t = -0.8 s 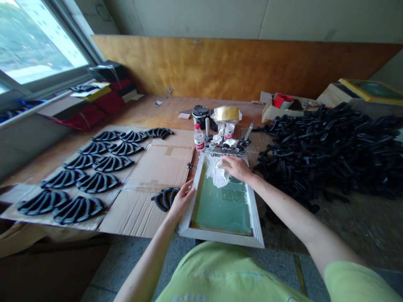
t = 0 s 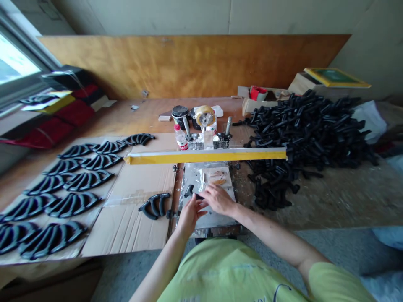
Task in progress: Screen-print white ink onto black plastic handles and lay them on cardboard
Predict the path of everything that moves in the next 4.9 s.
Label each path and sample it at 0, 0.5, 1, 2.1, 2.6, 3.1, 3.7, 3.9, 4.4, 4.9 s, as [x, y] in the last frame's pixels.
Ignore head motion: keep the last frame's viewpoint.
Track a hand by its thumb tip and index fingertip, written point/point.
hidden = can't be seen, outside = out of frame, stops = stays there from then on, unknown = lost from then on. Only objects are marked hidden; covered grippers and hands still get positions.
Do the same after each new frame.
screen-printing frame with green mesh: [205, 154] [205, 154] [205, 154] [210, 166] [211, 194] [211, 195] [208, 177] [209, 154] stops
small wooden squeegee: [208, 140] [208, 140] [208, 140] [208, 140] [208, 156] [206, 171] [207, 140] stops
black plastic handle: [194, 195] [139, 217] [147, 212] [137, 218] stops
black plastic handle: hidden hidden hidden hidden hidden hidden hidden [215, 177] [165, 210] [132, 224]
left hand: [194, 193]/[201, 197] [142, 219]/[144, 229] [155, 201]/[153, 209] [163, 161]/[171, 163] [184, 192]/[182, 187] [184, 192]/[184, 188] [161, 168]/[175, 167] [163, 155]/[174, 154] [161, 208]/[169, 211] [141, 219]/[141, 226]
right hand: [206, 194]/[203, 192] [256, 172]/[252, 175] [258, 174]/[251, 174] [223, 177]/[216, 173] [210, 160]/[207, 156] [214, 175]/[210, 177] [229, 142]/[228, 139] [227, 165]/[227, 163] [227, 188]/[224, 188] [253, 181]/[251, 179]

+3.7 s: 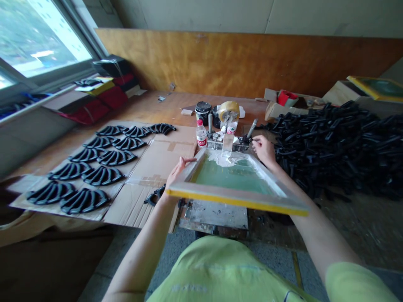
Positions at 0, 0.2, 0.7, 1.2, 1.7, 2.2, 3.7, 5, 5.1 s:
screen-printing frame with green mesh: [229, 176] [234, 154] [236, 152] [236, 152] [236, 152] [229, 185] [230, 183] [199, 143] [199, 143]
black plastic handle: hidden [228, 177] [178, 199] [148, 205] [145, 207] [145, 207] [145, 207] hidden hidden
black plastic handle: hidden hidden hidden [267, 186] [225, 177] hidden hidden [139, 220] [141, 217]
nested bunch of black plastic handles: [158, 195] [158, 195] [158, 195] [158, 195] [158, 195] [158, 195] [158, 195] [142, 199] [143, 199]
left hand: [185, 159]/[196, 161] [188, 147]/[197, 147] [175, 196]/[181, 201] [155, 201]/[154, 208] [188, 152]/[191, 155] [185, 169]/[195, 169] [187, 165]/[194, 166] [140, 216]/[148, 222] [141, 214]/[146, 222]
right hand: [250, 145]/[249, 142] [242, 168]/[243, 165] [240, 190]/[236, 190] [268, 189]/[266, 186] [227, 181]/[223, 179] [251, 170]/[247, 173] [248, 140]/[249, 131] [161, 198]/[168, 196] [160, 199]/[168, 197]

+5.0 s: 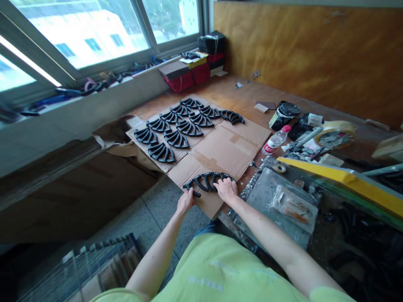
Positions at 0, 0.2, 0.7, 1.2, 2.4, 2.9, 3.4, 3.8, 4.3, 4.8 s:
screen-printing frame with green mesh: [340, 174] [340, 174] [340, 174] [340, 174] [340, 174] [340, 174] [340, 174] [340, 174] [340, 174] [325, 241]
nested bunch of black plastic handles: [208, 181] [208, 180] [207, 171] [208, 166] [222, 124] stops
black plastic handle: hidden hidden hidden hidden hidden hidden hidden [313, 217] [296, 206] hidden
left hand: [194, 188]/[196, 197] [194, 187]/[195, 195] [203, 181]/[201, 175] [210, 176]/[209, 170] [218, 150]/[216, 141] unknown
right hand: [215, 184]/[219, 185] [213, 184]/[219, 185] [212, 182]/[214, 179] [213, 175]/[215, 171] unknown

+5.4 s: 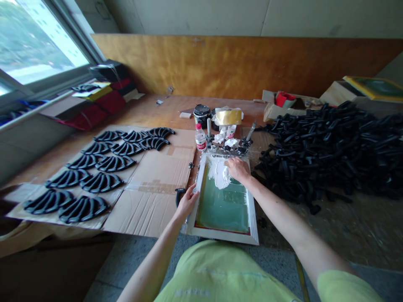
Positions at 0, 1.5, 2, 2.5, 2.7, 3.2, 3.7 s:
screen-printing frame with green mesh: [224, 198] [234, 159] [234, 159] [234, 159] [236, 160] [225, 198] [223, 197]
small wooden squeegee: [227, 164] [228, 143] [228, 143] [228, 143] [228, 143] [228, 143] [227, 181]
black plastic handle: hidden [220, 180] [168, 199] stops
black plastic handle: hidden hidden [270, 189] [226, 181] [226, 181] hidden hidden
left hand: [199, 192]/[197, 185] [211, 186]/[216, 188] [172, 201]/[170, 210] [187, 157]/[190, 161] [187, 153]/[195, 153] [198, 192]/[196, 184] [198, 193]/[197, 187]
right hand: [229, 166]/[228, 166] [224, 190]/[223, 188] [273, 190]/[272, 186] [229, 183]/[224, 181] [227, 185]/[222, 183] [237, 159]/[236, 149] [228, 182]/[226, 184]

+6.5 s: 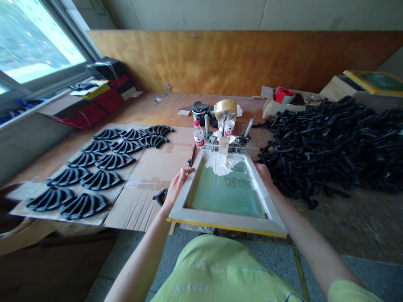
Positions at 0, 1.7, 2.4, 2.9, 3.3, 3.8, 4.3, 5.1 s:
screen-printing frame with green mesh: [225, 189] [234, 150] [229, 154] [229, 154] [229, 162] [222, 193] [223, 192] [234, 152]
small wooden squeegee: [224, 145] [224, 145] [224, 145] [224, 145] [224, 145] [222, 155] [221, 175] [224, 142]
black plastic handle: hidden [227, 177] hidden hidden [151, 207] stops
left hand: [186, 171]/[194, 171] [185, 148]/[191, 148] unknown
right hand: [253, 162]/[249, 162] [243, 166]/[243, 163] [263, 186]/[259, 183] [231, 180]/[225, 176] [234, 180]/[233, 179] [225, 159]/[222, 152] [227, 178]/[223, 180] [245, 164]/[244, 162]

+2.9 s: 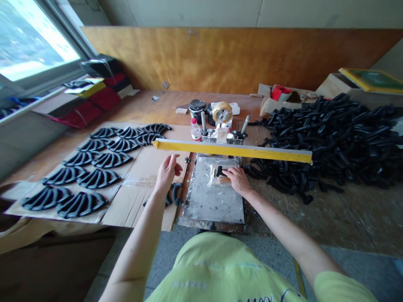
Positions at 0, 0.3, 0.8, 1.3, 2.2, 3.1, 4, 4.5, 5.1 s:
screen-printing frame with green mesh: [227, 149] [226, 158] [220, 189] [220, 189] [231, 149] [234, 147] [230, 146] [223, 184] [219, 191]
small wooden squeegee: [222, 136] [222, 136] [217, 150] [216, 169] [218, 136] [218, 136] [218, 136] [218, 136] [217, 158]
black plastic handle: [224, 172] [222, 174] hidden hidden [224, 174] hidden [141, 209] stops
black plastic handle: hidden hidden hidden hidden hidden [252, 172] [221, 174] hidden hidden
left hand: [176, 157]/[180, 159] [175, 146]/[191, 148] [195, 185]/[192, 177] [195, 185]/[193, 179] [181, 143]/[187, 141] unknown
right hand: [229, 177]/[222, 173] [231, 176]/[230, 175] [222, 156]/[219, 149] [224, 174]/[220, 176] [242, 161]/[241, 159] [257, 178]/[256, 175] [227, 177]/[223, 174] unknown

